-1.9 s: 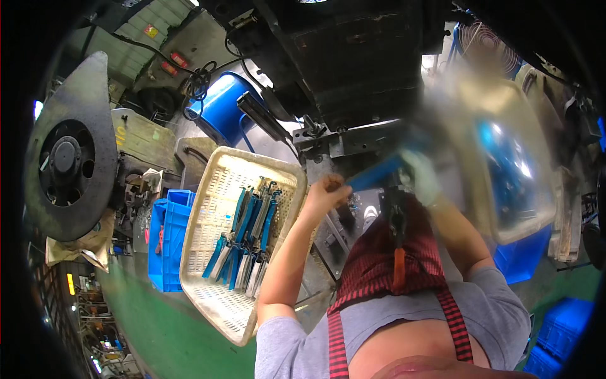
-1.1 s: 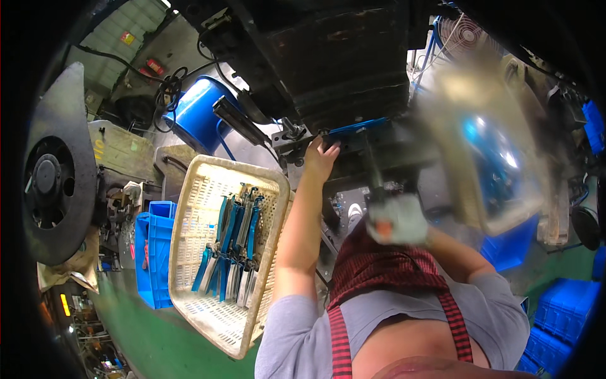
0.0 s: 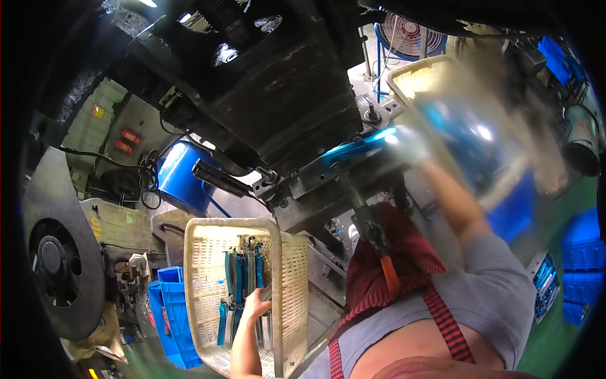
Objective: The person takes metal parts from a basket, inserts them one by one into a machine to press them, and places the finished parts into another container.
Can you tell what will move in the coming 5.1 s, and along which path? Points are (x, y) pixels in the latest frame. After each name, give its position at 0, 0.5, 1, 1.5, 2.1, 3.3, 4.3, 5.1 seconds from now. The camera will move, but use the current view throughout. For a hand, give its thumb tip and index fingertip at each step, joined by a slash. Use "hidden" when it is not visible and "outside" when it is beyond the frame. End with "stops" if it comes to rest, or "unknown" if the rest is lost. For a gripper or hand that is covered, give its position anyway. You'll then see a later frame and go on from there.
blue-coated metal channel: hidden (278, 228) (329, 157) (314, 163) (334, 144) hidden hidden hidden
blue-coated metal channel: hidden hidden hidden hidden (285, 328) (346, 205) (322, 156) (337, 142)
blue-coated metal channel: hidden hidden hidden hidden hidden hidden (262, 324) (283, 307)
orange-handled clamp lever: (390, 276) (393, 275) (395, 271) (362, 192) hidden (408, 267) (352, 200) (406, 259)
left hand: (272, 301)/(262, 290) (232, 246)/(233, 240) (296, 168)/(303, 165) (255, 307)/(248, 300) (288, 343)/(274, 338) (319, 232)/(316, 219) (295, 243)/(282, 228) (287, 327)/(277, 318)
right hand: (390, 142)/(394, 133) (393, 253)/(375, 239) (380, 262)/(378, 254) (350, 208)/(352, 187) (352, 139)/(358, 131) (362, 176)/(359, 183) (346, 206)/(352, 192) (364, 136)/(366, 127)

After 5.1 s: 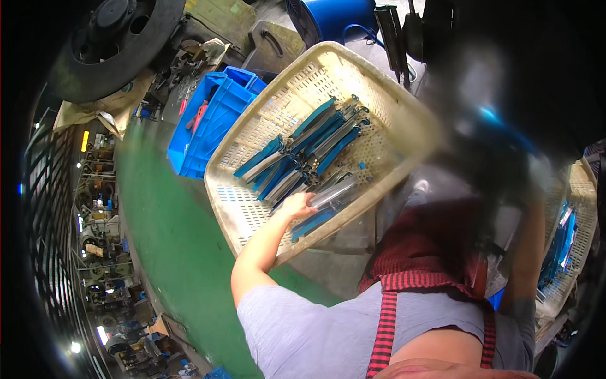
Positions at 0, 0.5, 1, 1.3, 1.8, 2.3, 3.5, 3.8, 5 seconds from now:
blue-coated metal channel: (331, 193) (346, 143) (507, 138) (504, 129) (507, 131) (510, 132) hidden hidden hidden
blue-coated metal channel: hidden hidden hidden hidden hidden hidden (349, 122) (332, 74) (511, 139)
orange-handled clamp lever: (480, 279) (480, 279) (456, 282) (498, 203) (505, 192) (486, 284) (464, 279) (466, 274) (500, 191)
left hand: (314, 212)/(312, 195) (250, 132)/(268, 119) (473, 112)/(470, 115) (473, 118)/(474, 117) (295, 195)/(293, 191) (308, 207)/(304, 204) (330, 92)/(319, 88) (305, 53)/(275, 37) (432, 160)/(430, 137)
right hand: (528, 154)/(534, 151) (544, 239)/(552, 233) (461, 278)/(472, 264) (487, 216)/(502, 202) (502, 194)/(506, 186) (527, 154)/(535, 155) (468, 266)/(480, 248) (465, 270)/(481, 257) (489, 191)/(499, 182)

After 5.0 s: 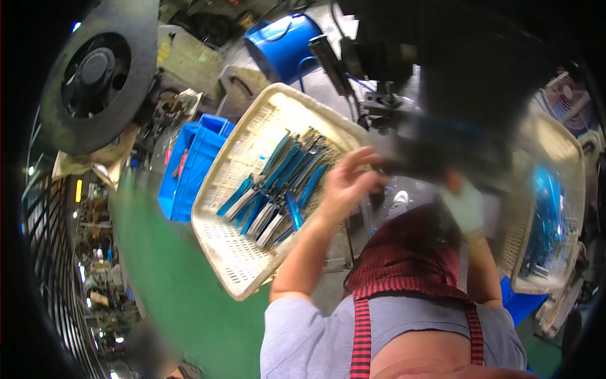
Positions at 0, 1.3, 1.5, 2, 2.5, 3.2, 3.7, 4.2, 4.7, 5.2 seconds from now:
blue-coated metal channel: (294, 210) (380, 205) (437, 208) (461, 174) (473, 187) (453, 123) hidden hidden hidden hidden
blue-coated metal channel: hidden hidden hidden (315, 183) (315, 183) (315, 183) (315, 183) (316, 174) (277, 169) (435, 130)
orange-handled clamp lever: (453, 181) (434, 277) (434, 277) (434, 277) (434, 277) (432, 277) (456, 184) (441, 276) (441, 276) (433, 276)
left hand: (367, 170)/(364, 149) (382, 190)/(388, 178) (436, 207)/(442, 208) (433, 191)/(445, 173) (432, 183)/(426, 164) (419, 114)/(423, 111) (293, 179)/(292, 175) (308, 190)/(304, 178) (261, 162)/(257, 151) (405, 116)/(406, 121)
right hand: (440, 184)/(451, 173) (510, 214)/(519, 200) (465, 195)/(456, 191) (474, 177)/(475, 171) (492, 182)/(483, 177) (435, 257)/(439, 245) (444, 184)/(456, 172) (479, 139)/(486, 135) (543, 228)/(550, 230) (435, 268)/(443, 256)

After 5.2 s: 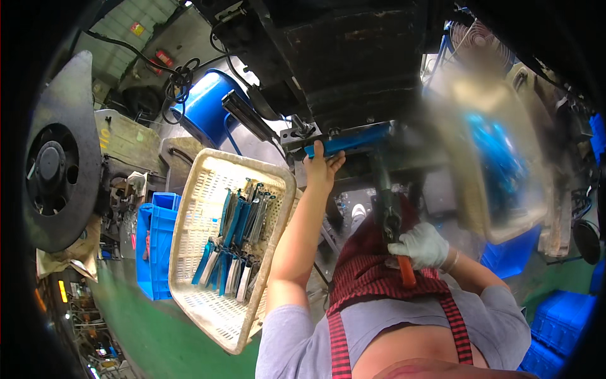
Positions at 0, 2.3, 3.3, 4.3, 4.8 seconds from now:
blue-coated metal channel: hidden hidden hidden (280, 220) (230, 243)
orange-handled clamp lever: (405, 268) (427, 235) (398, 270) (415, 260) (415, 260)
left hand: (317, 141)/(322, 144) (259, 226)/(256, 219) (334, 129)/(336, 128) (284, 245)/(274, 239) (177, 236)/(186, 225)
right hand: (395, 262)/(398, 249) (496, 160)/(499, 153) (390, 266)/(397, 253) (398, 124)/(403, 117) (503, 170)/(508, 170)

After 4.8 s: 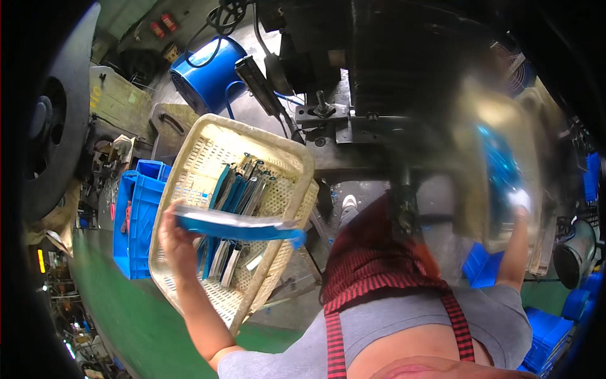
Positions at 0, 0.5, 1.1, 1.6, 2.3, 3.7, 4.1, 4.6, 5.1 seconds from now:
blue-coated metal channel: (239, 226) (381, 124) (388, 116) (395, 114) hidden hidden hidden hidden hidden
blue-coated metal channel: hidden hidden (253, 254) (270, 251) (337, 173) hidden (425, 131) hidden hidden
blue-coated metal channel: hidden hidden hidden hidden hidden (220, 189) (217, 199) (378, 139) (396, 120)
orange-handled clamp lever: (425, 261) (409, 271) (407, 174) (425, 260) (425, 260) (431, 236) (401, 262) (404, 261) (396, 256)
left hand: (170, 212)/(180, 199) (340, 116)/(349, 124) (242, 233)/(245, 226) (254, 269)/(249, 260) (282, 179)/(276, 167) (222, 223)/(214, 216) (200, 212)/(189, 201) (305, 140)/(306, 138) (353, 118)/(358, 115)
right hand: (506, 185)/(510, 185) (408, 258)/(410, 246) (396, 177)/(403, 165) (436, 131)/(438, 128) (497, 186)/(501, 185) (421, 157)/(420, 153) (455, 143)/(459, 143) (418, 243)/(417, 225) (399, 245)/(411, 236)

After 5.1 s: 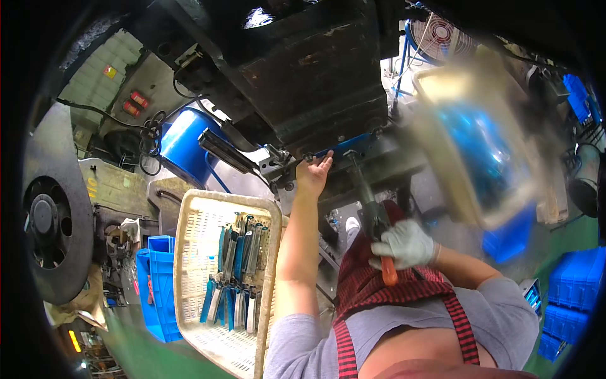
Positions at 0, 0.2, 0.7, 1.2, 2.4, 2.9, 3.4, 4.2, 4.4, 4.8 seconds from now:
blue-coated metal channel: (341, 146) (342, 145) (347, 139) (351, 135) hidden hidden hidden hidden hidden hidden
blue-coated metal channel: (207, 300) (207, 300) (207, 300) (207, 300) (207, 300) (207, 300) (216, 303) (217, 302) (208, 298) (338, 170)
orange-handled clamp lever: (388, 268) (358, 194) (358, 193) (399, 282) (399, 282) (399, 282) (404, 282) (399, 262) (397, 267) (394, 273)
cream plastic basket: (229, 280) (229, 280) (229, 280) (226, 284) hidden (241, 282) (245, 285) stops
left hand: (310, 155)/(314, 150) (303, 178)/(300, 169) (260, 272)/(254, 267) (285, 272)/(268, 262) (305, 245)/(291, 236) (290, 285)/(279, 278) (240, 306)/(225, 296) (216, 323)/(209, 320) (193, 303)/(189, 303) (288, 184)/(296, 183)
right hand: (376, 261)/(384, 250) (352, 204)/(362, 189) (356, 201)/(369, 190) (384, 134)/(387, 123) (569, 270)/(567, 268) (410, 261)/(391, 264) (385, 265)/(391, 259) (381, 252)/(380, 247) (378, 256)/(384, 248) (377, 264)/(388, 258)

